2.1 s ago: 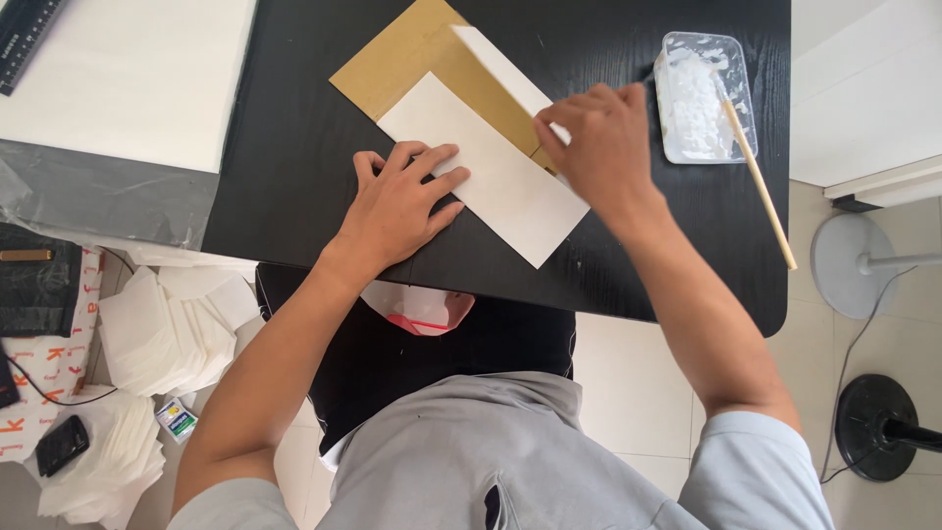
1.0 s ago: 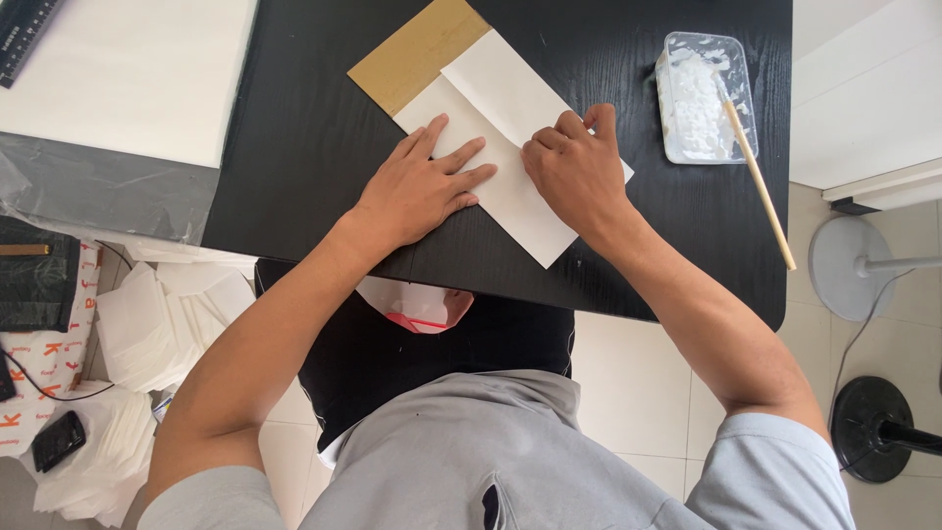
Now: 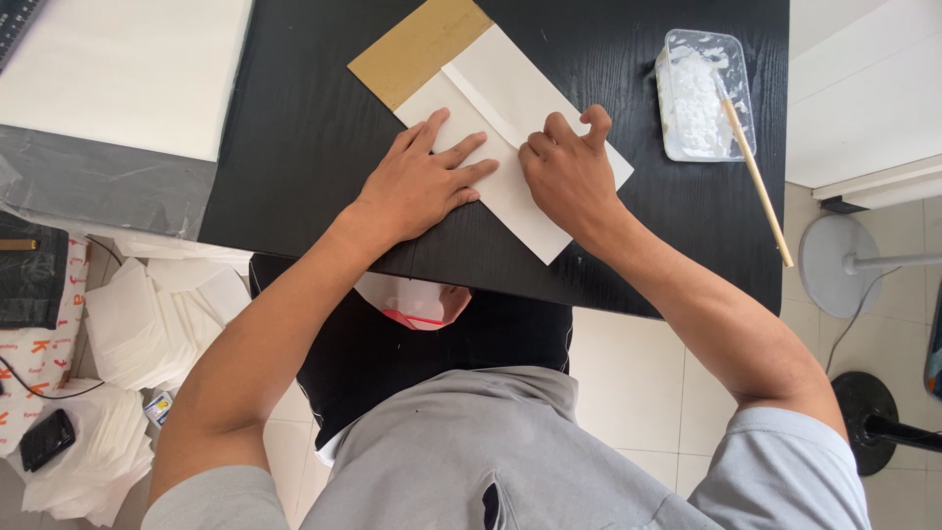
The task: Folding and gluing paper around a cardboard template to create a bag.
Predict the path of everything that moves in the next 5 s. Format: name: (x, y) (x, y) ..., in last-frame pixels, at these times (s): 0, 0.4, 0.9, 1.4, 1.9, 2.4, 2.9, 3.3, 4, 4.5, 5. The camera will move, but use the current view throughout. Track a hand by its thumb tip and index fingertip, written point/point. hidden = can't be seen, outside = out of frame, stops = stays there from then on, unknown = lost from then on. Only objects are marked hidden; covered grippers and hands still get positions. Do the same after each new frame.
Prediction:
white paper wrapped around cardboard template: (490, 122) (491, 123) (489, 122) (490, 125) (477, 122) (473, 116) (472, 115) (473, 115) (443, 95) (432, 86) (434, 88)
left hand: (481, 194)/(496, 164) (479, 193)/(494, 164) (478, 190)/(481, 178) (476, 194)/(487, 175) (478, 185)/(491, 151) (481, 192)/(485, 162) (471, 143)/(443, 97) (474, 142)/(443, 85) (419, 114)/(353, 37) (390, 66)/(349, 20) (393, 73)/(385, 57)
right hand: (545, 156)/(539, 163) (501, 159)/(502, 157) (432, 136)/(429, 66) (438, 103)/(441, 37) (452, 169)/(481, 106) (531, 224)/(576, 175) (539, 225)/(575, 177) (547, 222)/(577, 176) (584, 193)/(590, 165) (513, 90)/(499, 58) (490, 101)/(477, 78)

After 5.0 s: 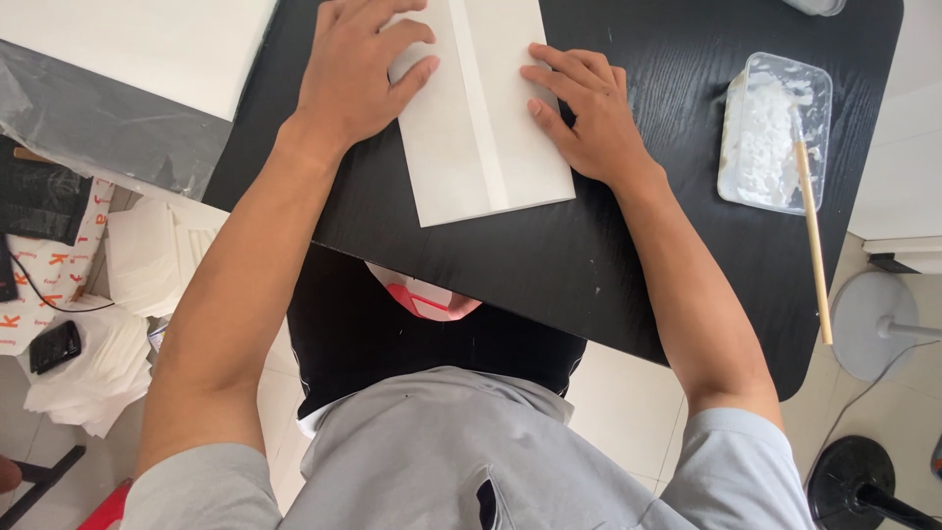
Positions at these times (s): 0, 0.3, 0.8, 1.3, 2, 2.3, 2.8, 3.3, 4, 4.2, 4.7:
left hand: (432, 53)/(426, 34) (444, 74)/(438, 67) (457, 98)/(456, 90) (461, 123)/(454, 64) (459, 127)/(454, 69) (463, 110)/(457, 62) (470, 54)/(455, 48) (789, 311)/(765, 294) (509, 208)/(518, 208) (483, 228)/(495, 226) outside/(898, 474)
right hand: (532, 101)/(523, 72) (537, 101)/(525, 90) (532, 112)/(518, 111) (491, 130)/(468, 119) (474, 84)/(456, 90) (477, 82)/(460, 69) (481, 79)/(485, 10) (490, 79)/(488, 14) stops

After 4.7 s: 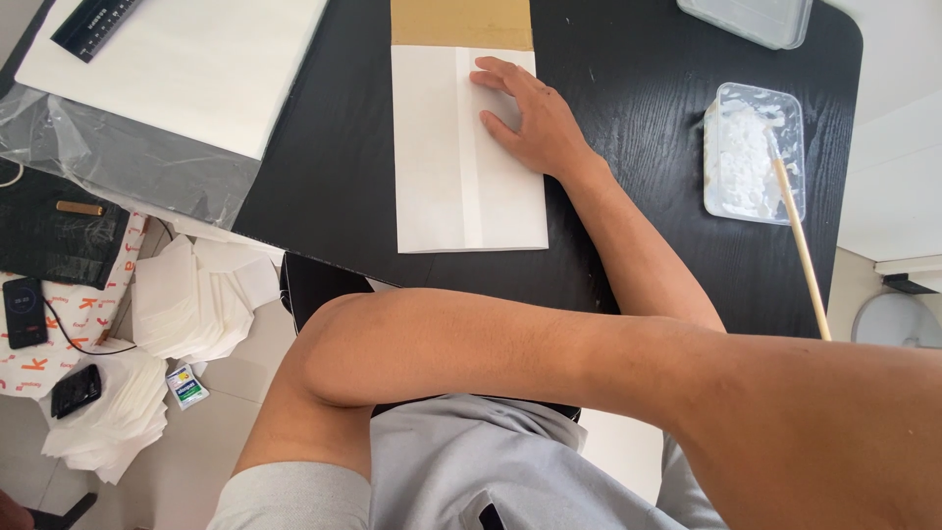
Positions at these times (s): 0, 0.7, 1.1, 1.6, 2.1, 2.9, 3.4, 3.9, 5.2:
left hand: (884, 420)/(820, 378) (563, 117)/(550, 124) (425, 74)/(426, 80) (453, 94)/(467, 83) (461, 89)/(463, 78) (440, 105)/(465, 112) (447, 127)/(465, 142) (452, 131)/(464, 145) (467, 123)/(456, 130)
right hand: (488, 113)/(479, 62) (506, 108)/(486, 60) (503, 107)/(481, 60) (492, 115)/(463, 59) (505, 108)/(489, 37) (525, 65)/(511, 74) (527, 90)/(502, 85) (537, 126)/(516, 107) (503, 298)/(502, 251)

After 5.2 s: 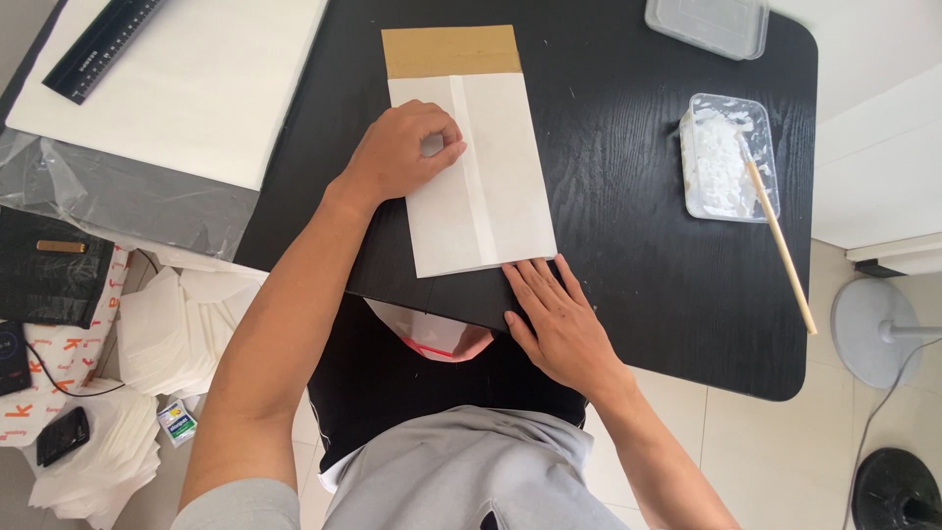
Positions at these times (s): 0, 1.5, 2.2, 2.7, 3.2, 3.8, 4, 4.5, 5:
left hand: (462, 147)/(453, 154) (456, 158)/(460, 160) (455, 157)/(472, 146) (454, 142)/(463, 148) (449, 137)/(449, 135) (490, 166)/(485, 164) (487, 173)/(482, 179) (491, 188)/(485, 193) (490, 192)/(484, 191)
right hand: (508, 312)/(504, 267) (454, 292)/(477, 239) (455, 272)/(458, 224) (477, 259)/(466, 238) (473, 232)/(475, 235) (473, 249)/(456, 182) (479, 256)/(457, 191) (482, 269)/(458, 215) (464, 264)/(445, 220)

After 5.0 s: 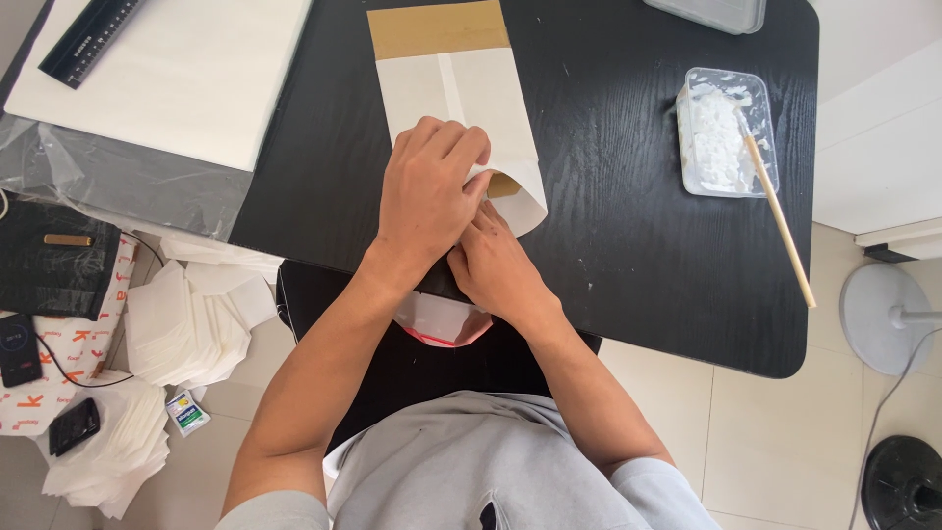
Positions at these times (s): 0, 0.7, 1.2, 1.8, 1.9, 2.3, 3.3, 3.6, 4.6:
white paper wrapped around cardboard template: (456, 121) (450, 120) (453, 114) (456, 116) (457, 114) (455, 113) (445, 103) (451, 104) (456, 104)
wooden glue brush: (776, 209) (776, 209) (776, 209) (776, 209) (776, 209) (776, 209) (776, 209) (776, 209) (842, 155)
left hand: (484, 167)/(476, 164) (403, 134)/(404, 134) (412, 146)/(403, 146) (409, 142)/(401, 153) (408, 143)/(401, 152) (409, 146)/(403, 153) (474, 170)/(481, 126) (531, 145)/(538, 113) (527, 122)/(529, 126)
right hand: (460, 244)/(440, 200) (461, 236)/(440, 196) (460, 222)/(452, 169) (535, 166)/(521, 149) (545, 150)/(531, 130) (527, 148)/(516, 130) (839, 254)/(833, 215) (754, 249)/(799, 188) (874, 168)/(863, 161)

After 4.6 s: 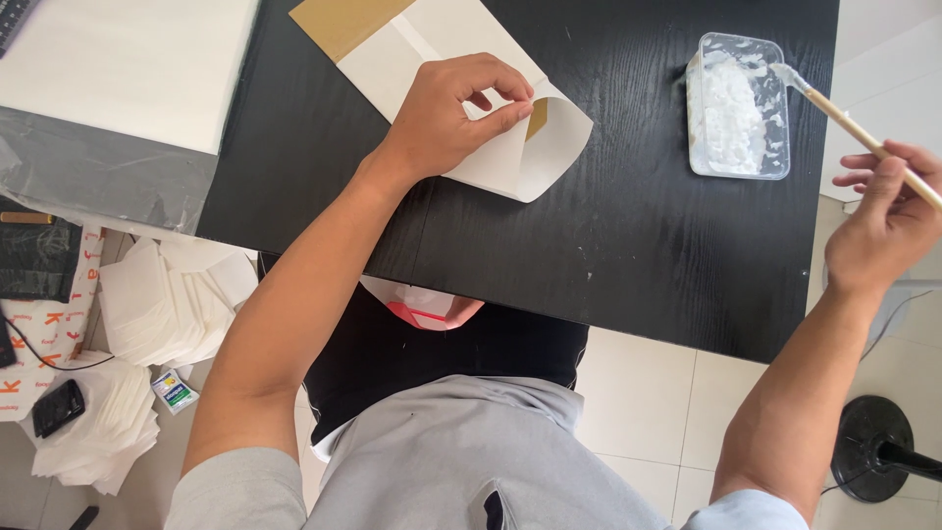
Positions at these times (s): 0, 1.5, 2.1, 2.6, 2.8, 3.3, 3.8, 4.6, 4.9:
white paper wrapped around cardboard template: (445, 81) (438, 97) (439, 98) (439, 100) (440, 100) (439, 100) (440, 96) (445, 86) (444, 84)
wooden glue brush: (865, 140) (696, 104) (696, 102) (667, 108) (667, 104) (684, 101) (736, 111) (861, 140) (827, 159)
left hand: (526, 104)/(528, 108) (521, 117)/(522, 122) (528, 150)/(529, 105) (524, 140)/(530, 107) (525, 142)/(529, 107) (523, 142)/(527, 107) (533, 140)/(519, 119) (522, 118)/(522, 134) (524, 122)/(522, 138)
right hand: (899, 156)/(885, 146) (807, 72)/(797, 89) (823, 74)/(807, 82) (745, 80)/(750, 95) (748, 78)/(754, 89) (809, 80)/(793, 90) (874, 122)/(846, 119) (884, 142)/(871, 136) (813, 160)/(831, 143)

